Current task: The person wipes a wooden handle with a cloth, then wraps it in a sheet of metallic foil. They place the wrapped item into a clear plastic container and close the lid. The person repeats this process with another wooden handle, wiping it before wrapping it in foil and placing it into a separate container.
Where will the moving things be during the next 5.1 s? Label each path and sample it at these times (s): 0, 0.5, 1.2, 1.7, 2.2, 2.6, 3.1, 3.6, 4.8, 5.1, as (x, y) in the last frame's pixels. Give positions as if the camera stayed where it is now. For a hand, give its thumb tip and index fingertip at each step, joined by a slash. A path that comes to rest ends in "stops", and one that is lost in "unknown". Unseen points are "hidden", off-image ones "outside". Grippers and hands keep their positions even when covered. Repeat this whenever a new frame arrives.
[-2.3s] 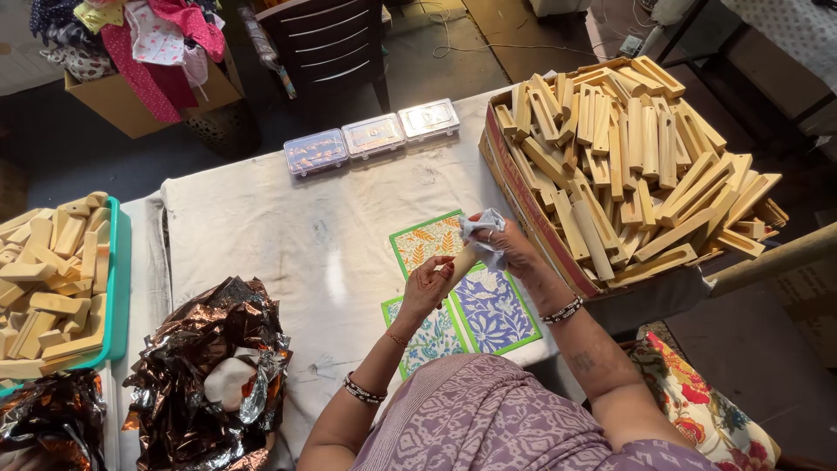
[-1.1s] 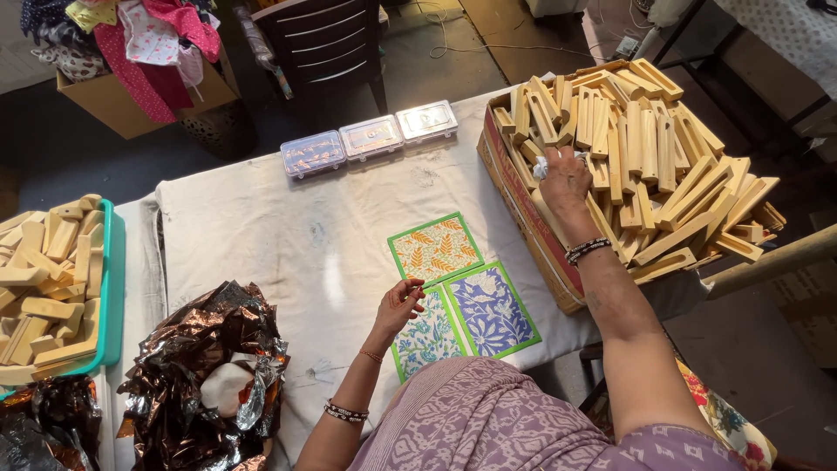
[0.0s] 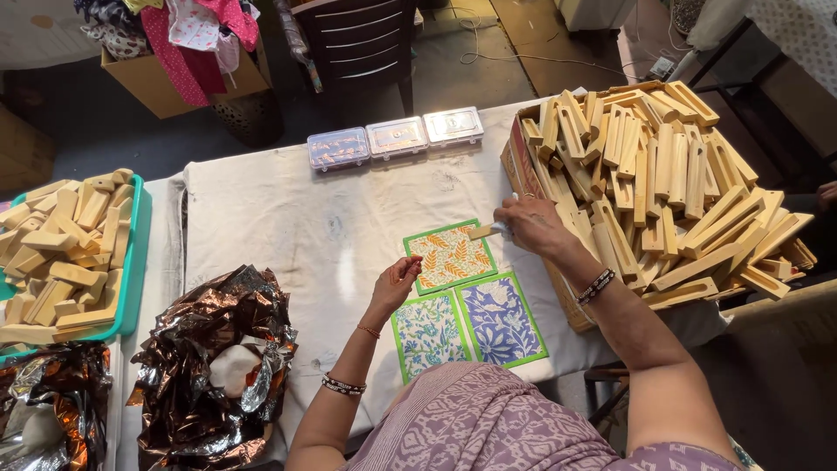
light blue cloth: (505, 228) (445, 243) (436, 263) (486, 190) (451, 217) (430, 268) (466, 211) (453, 202) (423, 261) (463, 220)
wooden handle: (492, 229) (426, 247) (444, 231) (442, 241) (439, 248) (439, 240) (427, 247) (445, 259) (446, 248) (439, 264)
left hand: (419, 265)/(421, 261) (411, 253)/(427, 255) (424, 250)/(439, 247) (439, 256)/(438, 256) (421, 243)/(443, 242) (419, 247)/(435, 240) (418, 243)/(435, 250) (436, 247)/(451, 257) (428, 269)/(431, 270) (426, 260)/(439, 258)
right hand: (504, 223)/(505, 224) (434, 254)/(432, 230) (430, 270)/(424, 256) (479, 183)/(481, 176) (445, 225)/(440, 211) (430, 270)/(426, 252) (468, 205)/(471, 185) (455, 193)/(442, 189) (422, 264)/(423, 243) (459, 221)/(461, 221)

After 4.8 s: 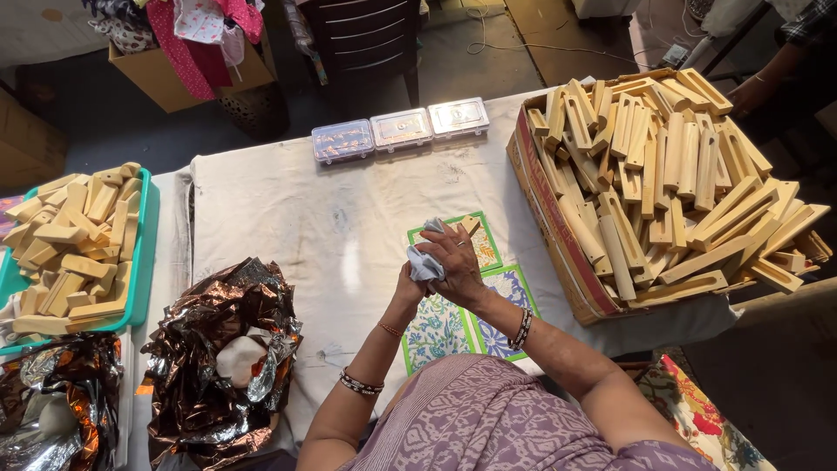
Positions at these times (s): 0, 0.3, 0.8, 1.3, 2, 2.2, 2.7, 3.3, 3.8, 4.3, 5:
light blue cloth: (425, 256) (467, 215) (521, 144) (533, 138) (445, 245) (430, 258) (444, 258) (486, 199) (458, 207) (450, 222) (467, 204)
wooden handle: (450, 243) (443, 259) (462, 277) (461, 274) hidden hidden hidden (462, 278) stops
wooden handle: hidden hidden (555, 112) (551, 111) (429, 250) (434, 246) (432, 246) (440, 247) (443, 253) (441, 255) (446, 261)
left hand: (431, 264)/(434, 265) (429, 255)/(443, 253) (416, 271)/(418, 267) (435, 284)/(433, 272) (402, 246)/(437, 248) (409, 249)/(438, 257) (420, 250)/(437, 248) (430, 250)/(441, 250) (426, 249)/(443, 245) (437, 250)/(449, 260) (434, 254)/(449, 269)
right hand: (424, 259)/(425, 238) (463, 216)/(464, 216) (524, 153)/(533, 119) (539, 133)/(543, 122) (441, 245)/(442, 225) (419, 261)/(421, 241) (432, 265)/(437, 242) (486, 190)/(490, 181) (462, 210)/(450, 187) (448, 232)/(441, 212) (472, 197)/(468, 190)

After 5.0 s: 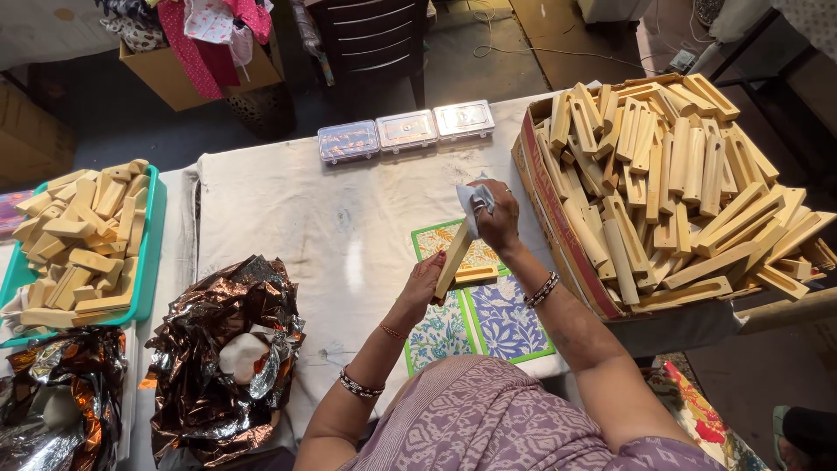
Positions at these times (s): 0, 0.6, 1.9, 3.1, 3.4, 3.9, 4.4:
light blue cloth: (475, 203) (450, 231) (451, 268) (459, 254) (507, 215) (504, 198) (458, 252)
wooden handle: (452, 259) (443, 262) (434, 228) (450, 278) (455, 256) (473, 264) (460, 245)
left hand: (441, 252)/(455, 267) (434, 248)/(450, 253) (429, 243)/(427, 230) (464, 292)/(459, 280) (444, 265)/(455, 262) (456, 274)/(475, 274) (458, 274)/(454, 255)
right hand: (479, 196)/(475, 189) (442, 236)/(443, 212) (436, 272)/(438, 253) (448, 262)/(460, 242) (509, 207)/(507, 210) (508, 196)/(504, 193) (443, 261)/(449, 242)

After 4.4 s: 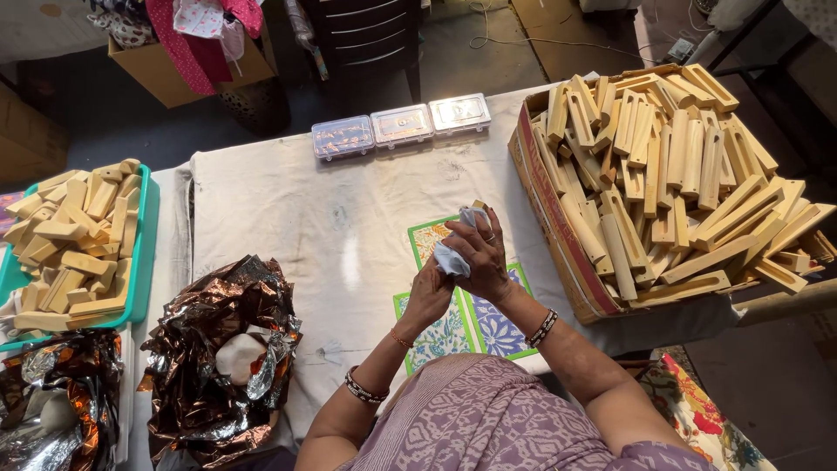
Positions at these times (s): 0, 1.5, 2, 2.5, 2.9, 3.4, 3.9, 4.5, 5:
light blue cloth: (455, 251) (450, 271) (608, 263) (623, 271) (616, 271) (617, 262) (621, 277) stops
wooden handle: (467, 272) (467, 272) (467, 272) (467, 272) (467, 272) (467, 272) (467, 272) (451, 270) (434, 247)
wooden handle: (458, 243) (437, 243) (432, 251) (425, 252) (429, 253) (424, 254) (411, 260) (402, 264) (427, 245)
left hand: (456, 273)/(452, 254) (438, 264)/(442, 255) (430, 262)/(438, 261) (424, 263)/(431, 263) (428, 264)/(434, 263) (423, 264)/(429, 266) (403, 265)/(414, 275) (407, 273)/(405, 272) (431, 256)/(425, 241)
right hand: (440, 260)/(446, 241) (461, 307)/(448, 276) (619, 281)/(620, 272) (623, 289)/(619, 281) (590, 294)/(602, 295) (577, 282)/(600, 277) (550, 260)/(556, 253) (460, 275)/(455, 262) (437, 250)/(436, 233)

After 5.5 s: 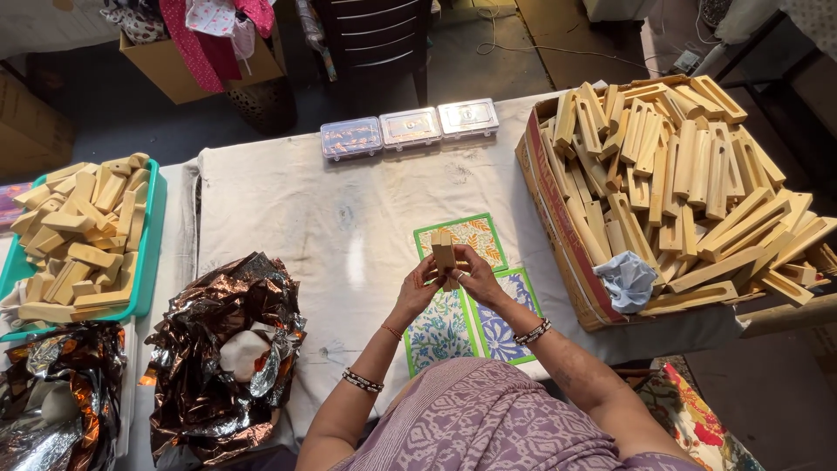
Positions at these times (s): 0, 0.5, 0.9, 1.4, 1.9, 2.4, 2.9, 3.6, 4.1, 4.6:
wooden handle: (447, 253) (451, 287) (444, 292) (438, 285) (455, 222) (428, 229) (438, 280) (446, 307) (441, 307) (432, 293)
wooden handle: (437, 251) (441, 287) (441, 287) (437, 280) (437, 244) (422, 234) (437, 285) (444, 299) (440, 299) (433, 284)
left hand: (447, 277)/(441, 252) (451, 300)/(447, 282) (441, 300)/(431, 288) (427, 290)/(422, 275) (426, 237)/(430, 223) (423, 232)/(420, 222) (428, 290)/(425, 271) (432, 307)/(430, 296) (426, 314)/(428, 294) (420, 302)/(418, 282)
right hand: (449, 272)/(446, 252) (458, 305)/(453, 281) (456, 299)/(455, 286) (457, 292)/(454, 276) (465, 232)/(458, 234) (449, 250)/(445, 228) (465, 290)/(455, 269) (465, 302)/(456, 291) (468, 311)/(452, 290) (462, 293)/(446, 277)

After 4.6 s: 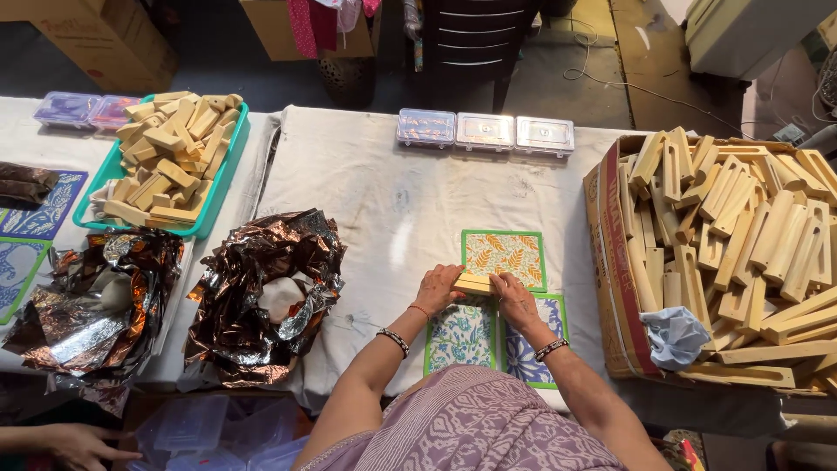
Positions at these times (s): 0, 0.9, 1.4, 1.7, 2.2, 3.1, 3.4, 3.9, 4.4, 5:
wooden handle: (473, 287) (491, 273) (500, 276) (500, 277) (501, 274) (500, 266) (502, 268) (546, 249) (545, 227) (495, 275)
wooden handle: (476, 279) (493, 265) (504, 268) (504, 271) (505, 268) (503, 258) (505, 260) (553, 246) (553, 223) (497, 270)
copper and silver foil sheet: hidden hidden (276, 260) (271, 254) (359, 209) (436, 256) (479, 216) (440, 231) (483, 244) (515, 261)
left hand: (458, 293)/(462, 273) (307, 261)/(297, 256) (286, 255)/(285, 257) (273, 246)/(277, 254) (414, 211)/(410, 205) (461, 281)/(467, 275) (480, 214)/(483, 209) (429, 247)/(433, 245) (463, 270)/(441, 262) (474, 286)/(478, 270)
right hand: (501, 295)/(490, 275) (504, 281)/(509, 262) (510, 296)/(515, 277) (511, 298)/(517, 280) (512, 287)/(514, 272) (515, 283)/(520, 253) (519, 283)/(521, 258) (547, 267)/(561, 254) (548, 248)/(558, 230) (509, 289)/(514, 268)

